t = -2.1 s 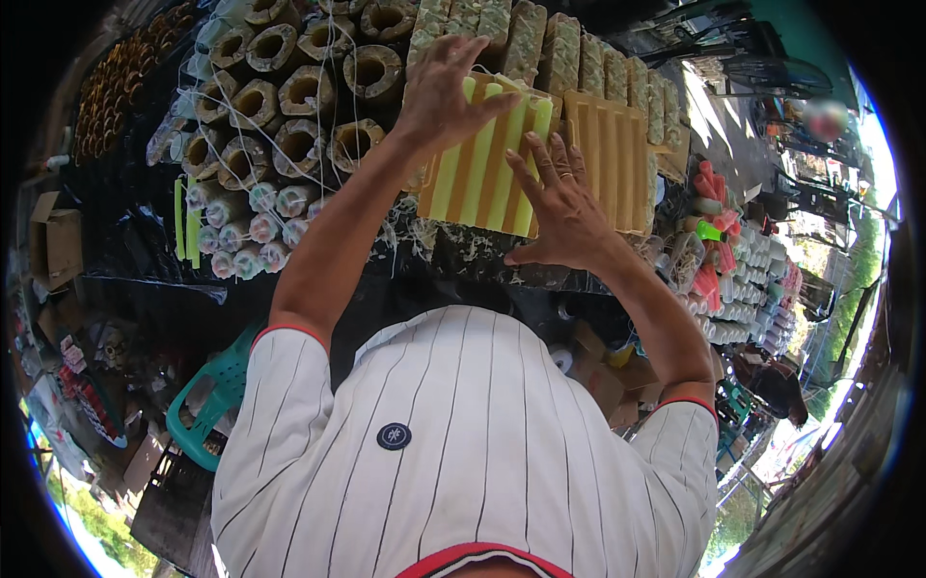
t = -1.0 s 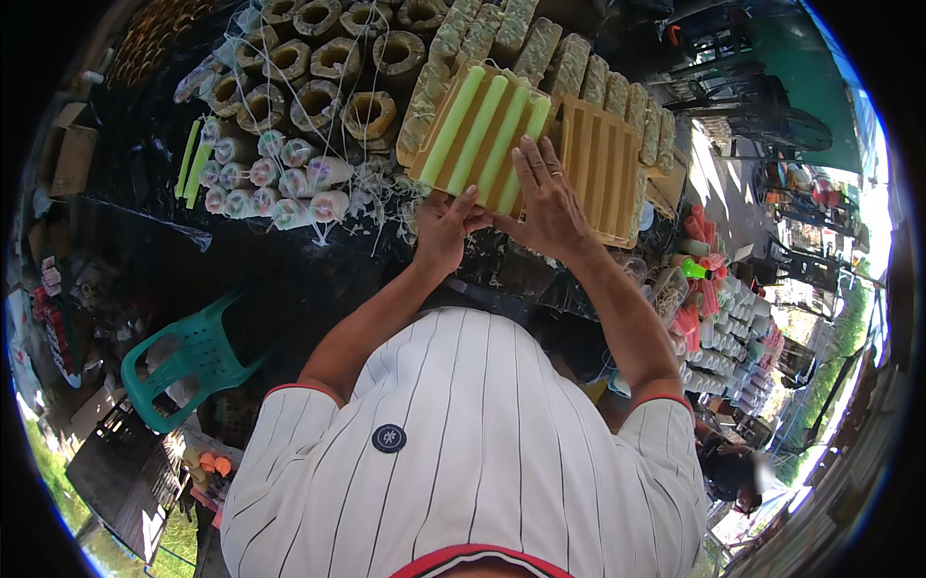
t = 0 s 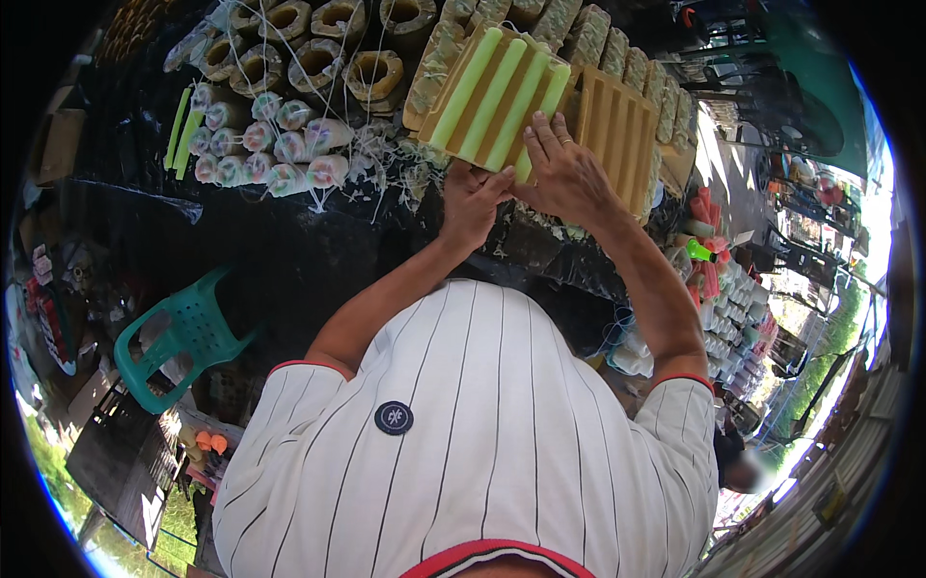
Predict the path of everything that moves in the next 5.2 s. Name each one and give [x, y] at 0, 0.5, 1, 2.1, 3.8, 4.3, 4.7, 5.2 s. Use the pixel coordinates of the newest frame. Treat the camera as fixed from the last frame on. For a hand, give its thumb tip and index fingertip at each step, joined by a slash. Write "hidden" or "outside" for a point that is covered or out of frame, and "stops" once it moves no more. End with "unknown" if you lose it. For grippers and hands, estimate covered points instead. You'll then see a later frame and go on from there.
tan grooved candle mold: [495, 101] [492, 104] [492, 109] [498, 101] [457, 238] [454, 238] [437, 228] [437, 221]
light green candle: [464, 90] [462, 90] [465, 93] [459, 81] [437, 212] [430, 215] [429, 219] [429, 211]
light green candle: [491, 100] [489, 99] [491, 105] [489, 95] [458, 229] [450, 231] [432, 234] [409, 238]
light green candle: [517, 111] [514, 111] [518, 116] [522, 109] [478, 245] [471, 248] [455, 247] [433, 246]
left hand: [509, 167]/[499, 147] [517, 154]/[514, 142] [514, 158]/[509, 148] [464, 139]/[460, 114] [468, 244]/[438, 200] [464, 249]/[433, 201] [462, 253]/[429, 193] [459, 247]/[426, 187]
right hand: [514, 182]/[535, 127] [540, 49]/[554, 52] [549, 47]/[560, 71] [518, 176]/[532, 133] [503, 244]/[482, 252] [482, 234]/[492, 234] [467, 241]/[467, 239] [470, 231]/[475, 226]

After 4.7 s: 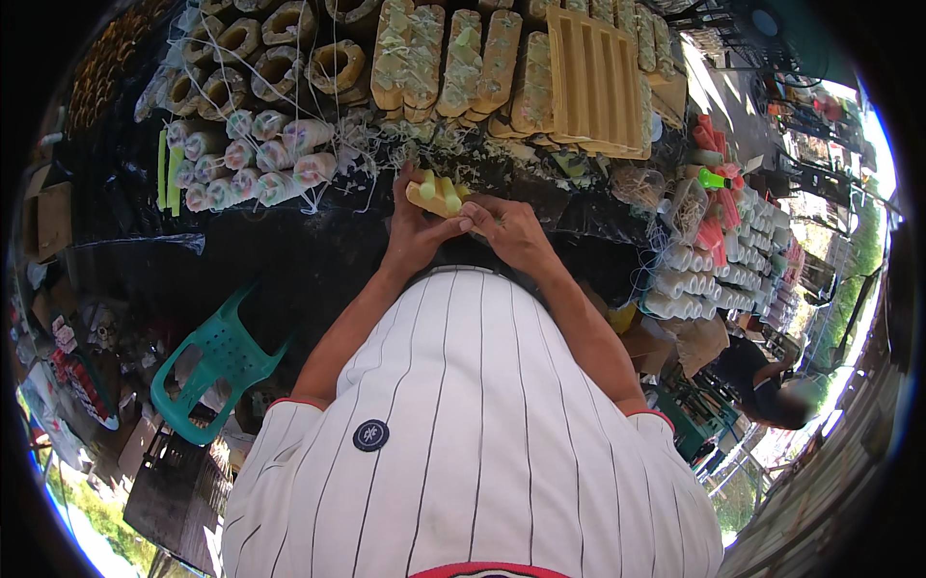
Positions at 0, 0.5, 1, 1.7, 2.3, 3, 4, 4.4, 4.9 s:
tan grooved candle mold: [435, 199] [435, 193] [394, 221] [439, 187] [450, 188] [470, 179] [450, 189] [446, 179] [443, 183]
light green candle: [425, 192] [425, 186] [358, 226] [450, 216] hidden hidden hidden hidden hidden
light green candle: [433, 207] [409, 215] [385, 224] [457, 202] hidden hidden hidden hidden hidden
light green candle: [458, 215] [435, 218] [411, 221] [461, 185] hidden hidden [530, 173] stops
light green candle: hidden hidden [435, 217] [465, 165] [467, 171] [476, 177] [527, 171] stops
left hand: [465, 220]/[421, 167] [463, 215]/[418, 162] [332, 246]/[339, 211] [442, 218]/[431, 194] [453, 182]/[449, 164] [474, 188]/[463, 183] [447, 175]/[454, 177] [457, 186]/[446, 184] [451, 174]/[445, 171]
right hand: [468, 206]/[469, 206] [469, 196]/[476, 191] [427, 232]/[433, 198] [466, 170]/[468, 146] [467, 187]/[462, 187] [489, 178]/[485, 186] [453, 221]/[455, 194] [454, 217]/[455, 192] [449, 238]/[453, 238]

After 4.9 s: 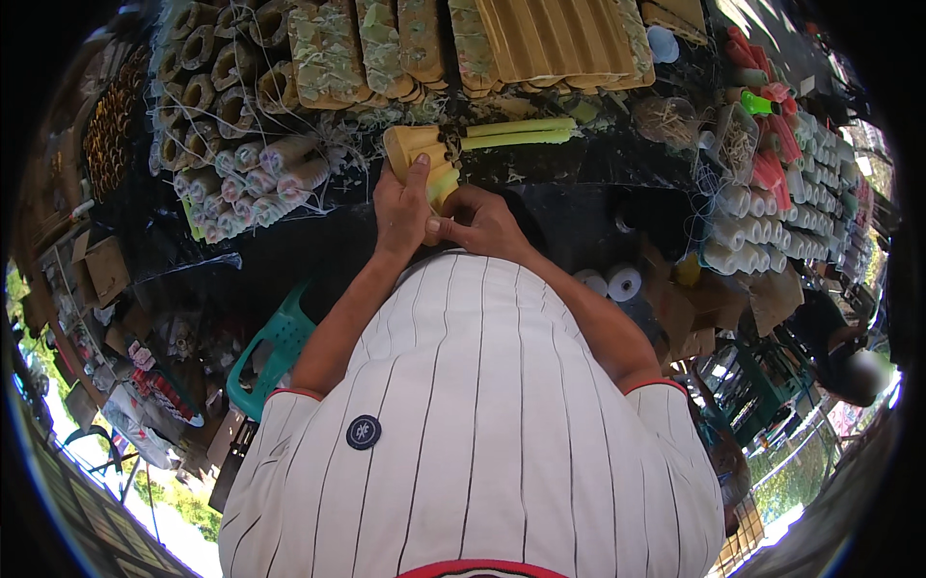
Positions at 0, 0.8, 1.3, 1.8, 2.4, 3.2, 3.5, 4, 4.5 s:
tan grooved candle mold: [418, 166] [433, 158] [434, 178] [403, 189] [339, 226] [340, 215] [307, 220] [300, 102] [383, 23]
light green candle: hidden hidden [478, 193] [528, 181] [477, 121] [516, 140] stops
light green candle: hidden hidden [477, 179] [526, 150] [518, 129] stops
left hand: [420, 156]/[422, 152] [435, 168]/[425, 159] [421, 173]/[413, 163] [392, 206]/[387, 175] [313, 252]/[308, 219] [287, 232]/[304, 206] [227, 263]/[252, 195] [274, 131]/[302, 95] [342, 9]/[340, 32]
right hand: [434, 222]/[446, 219] [448, 197]/[452, 216] [487, 171]/[492, 193] [584, 131]/[565, 134] [547, 93]/[532, 93] [403, 239]/[376, 205] [406, 228]/[391, 197] [350, 210]/[313, 146] [395, 92]/[353, 64]

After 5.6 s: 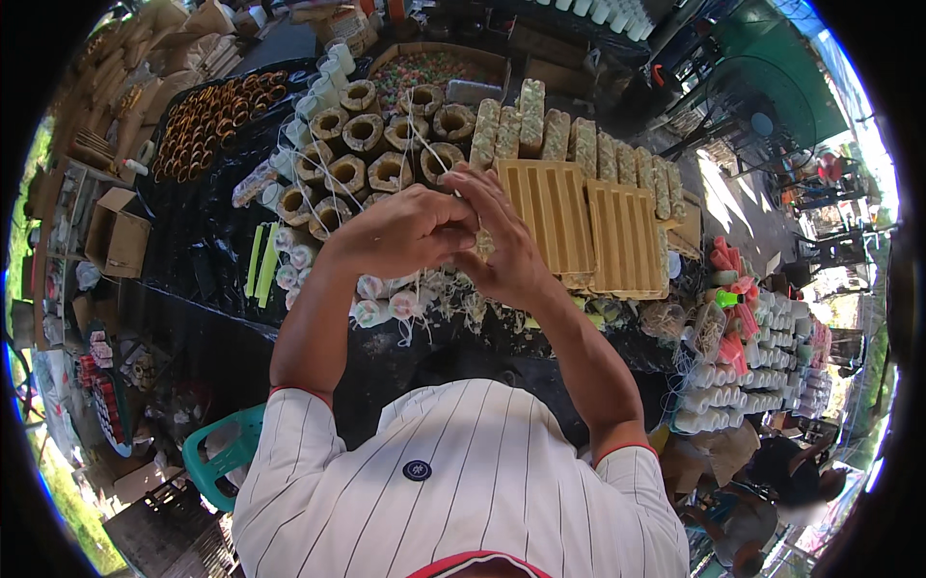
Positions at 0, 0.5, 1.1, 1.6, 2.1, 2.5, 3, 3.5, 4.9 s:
white string: [430, 156] [619, 257] [733, 361] [678, 369] [679, 352] [661, 361] [658, 363] [656, 360] [671, 342]
left hand: [461, 230]/[451, 231] [638, 100]/[651, 82] [856, 357]/[875, 322] [724, 319]/[737, 298] [722, 241]/[731, 223] [725, 188]/[734, 178] [744, 172]/[754, 170] [723, 162]/[733, 139] [766, 134]/[785, 109]
right hand: [459, 236]/[464, 187] [618, 287]/[595, 292] [657, 351]/[636, 358] [672, 389]/[665, 397] [674, 404]/[665, 412] [656, 403]/[647, 411] [652, 400]/[643, 407] [641, 416]/[633, 424] [630, 392]/[621, 399]

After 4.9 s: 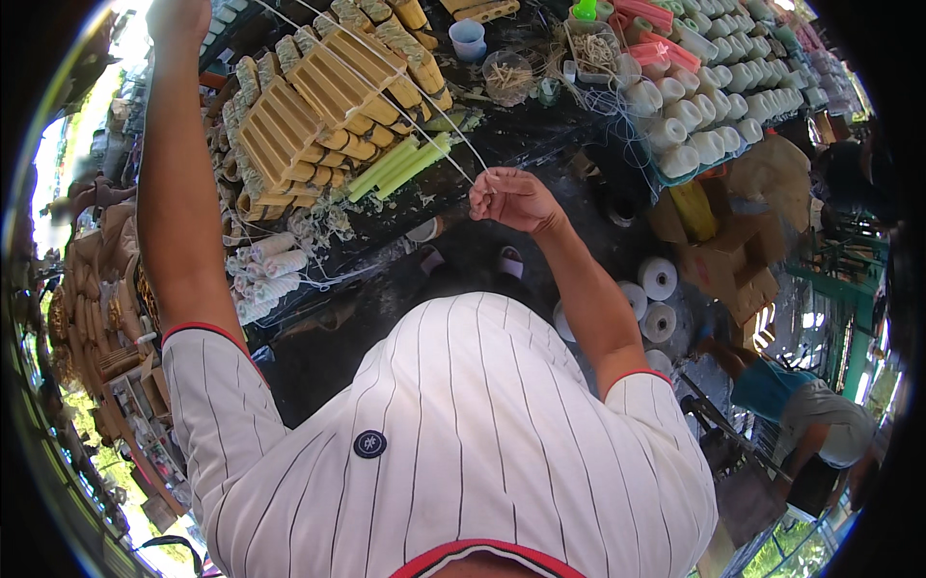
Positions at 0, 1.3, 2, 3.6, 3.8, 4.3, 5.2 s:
white string: [398, 94] [249, 35] [424, 216] [440, 255] [440, 256] [463, 265] [415, 235]
right hand: [492, 173]/[484, 188] [324, 83]/[328, 44] [476, 251]/[475, 250] [437, 251]/[444, 253] [442, 255]/[452, 255] [471, 258]/[472, 255] [485, 132]/[487, 133]

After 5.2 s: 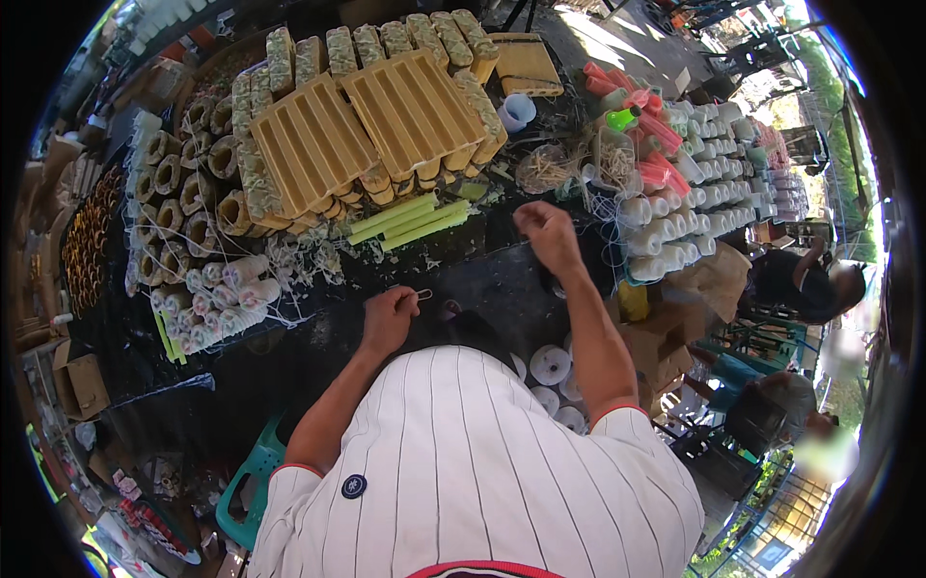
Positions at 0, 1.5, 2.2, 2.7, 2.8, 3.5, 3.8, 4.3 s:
white string: [421, 295] [446, 229] [447, 232] [462, 263] [461, 253] [447, 236] [442, 236] [351, 246]
metal knife: hidden [538, 273] [502, 291] [489, 272] [490, 278] [505, 174] stops
left hand: [413, 297]/[415, 297] [448, 217]/[448, 216] [449, 223]/[449, 218] [459, 252]/[463, 248] [447, 253]/[454, 251] [442, 229]/[446, 232] [439, 235]/[444, 237] [231, 202]/[230, 205]
right hand: [519, 218]/[517, 217] [541, 254]/[520, 232] [515, 282]/[481, 271] [495, 259]/[470, 258] [499, 268]/[478, 263] [470, 241]/[462, 221] [448, 245]/[441, 245] [468, 252]/[469, 255]

